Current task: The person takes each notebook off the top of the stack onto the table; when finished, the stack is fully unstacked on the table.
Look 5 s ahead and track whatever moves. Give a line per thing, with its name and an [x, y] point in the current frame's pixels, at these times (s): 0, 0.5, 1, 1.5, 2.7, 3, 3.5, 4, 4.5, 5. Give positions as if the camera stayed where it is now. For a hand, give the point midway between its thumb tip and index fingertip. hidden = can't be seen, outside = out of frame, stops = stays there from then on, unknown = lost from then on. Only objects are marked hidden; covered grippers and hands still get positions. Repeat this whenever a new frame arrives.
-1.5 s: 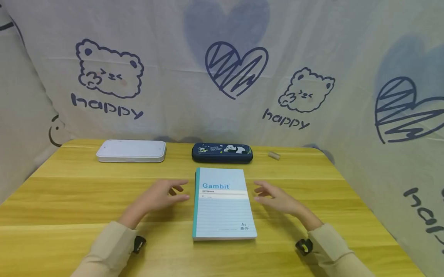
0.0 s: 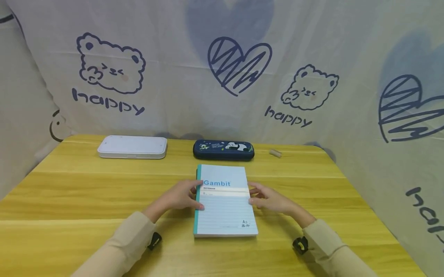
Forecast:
blue Gambit notebook: [224, 198] [223, 198] [221, 197] [215, 200] [196, 192] [186, 184] [161, 180] [162, 189] [165, 195] [168, 197]
left hand: [204, 191] [202, 190] [199, 189] [198, 189] [188, 186] [178, 180] [157, 178] [156, 184] [160, 187] [161, 191]

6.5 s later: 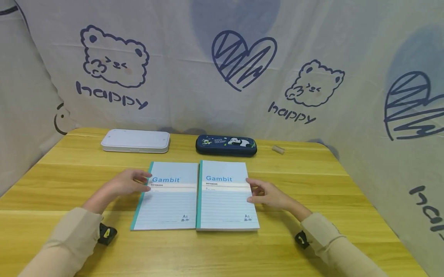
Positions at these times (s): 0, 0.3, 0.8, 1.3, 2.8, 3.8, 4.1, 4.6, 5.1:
blue Gambit notebook: [226, 193] [226, 193] [226, 193] [226, 193] [225, 192] [211, 195] [206, 194] [202, 192] [189, 185]
left hand: [154, 181] [165, 178] [182, 178] [199, 182] [206, 189] [196, 191] [192, 191] [191, 190] [178, 185]

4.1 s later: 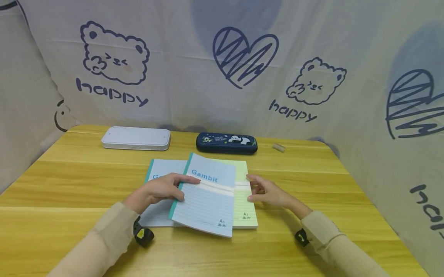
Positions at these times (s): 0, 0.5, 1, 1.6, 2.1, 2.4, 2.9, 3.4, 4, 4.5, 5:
blue Gambit notebook: [207, 192] [203, 190] [190, 183] [162, 176] [131, 176] [116, 176] [103, 180] [104, 186] [111, 189] stops
left hand: [193, 189] [192, 188] [178, 183] [151, 177] [123, 178] [109, 177] [95, 180] [96, 183] [104, 186] [101, 186] [96, 184]

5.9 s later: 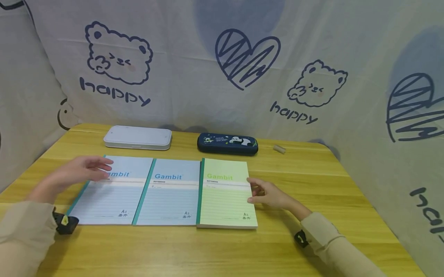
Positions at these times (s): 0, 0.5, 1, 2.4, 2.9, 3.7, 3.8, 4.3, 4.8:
green Gambit notebook: [226, 191] [226, 191] [226, 191] [226, 191] [226, 191] [225, 191] [225, 190] [215, 192] [205, 193]
left hand: [117, 168] [145, 167] [170, 168] [207, 184] [208, 189] [206, 188] [205, 188] [198, 189] [192, 190]

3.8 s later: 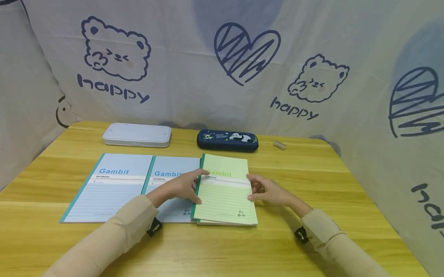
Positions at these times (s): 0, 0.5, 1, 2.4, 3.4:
green Gambit notebook: [225, 187] [215, 189] [205, 190] [177, 178] [100, 174]
left hand: [206, 185] [198, 187] [192, 188] [168, 179] [94, 178]

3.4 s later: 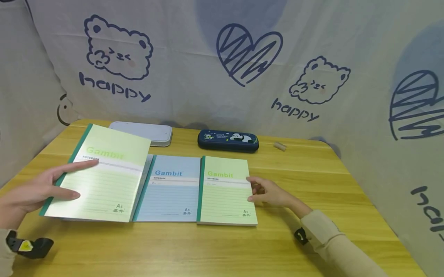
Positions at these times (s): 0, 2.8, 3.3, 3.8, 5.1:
green Gambit notebook: [101, 172] hidden [45, 187] stops

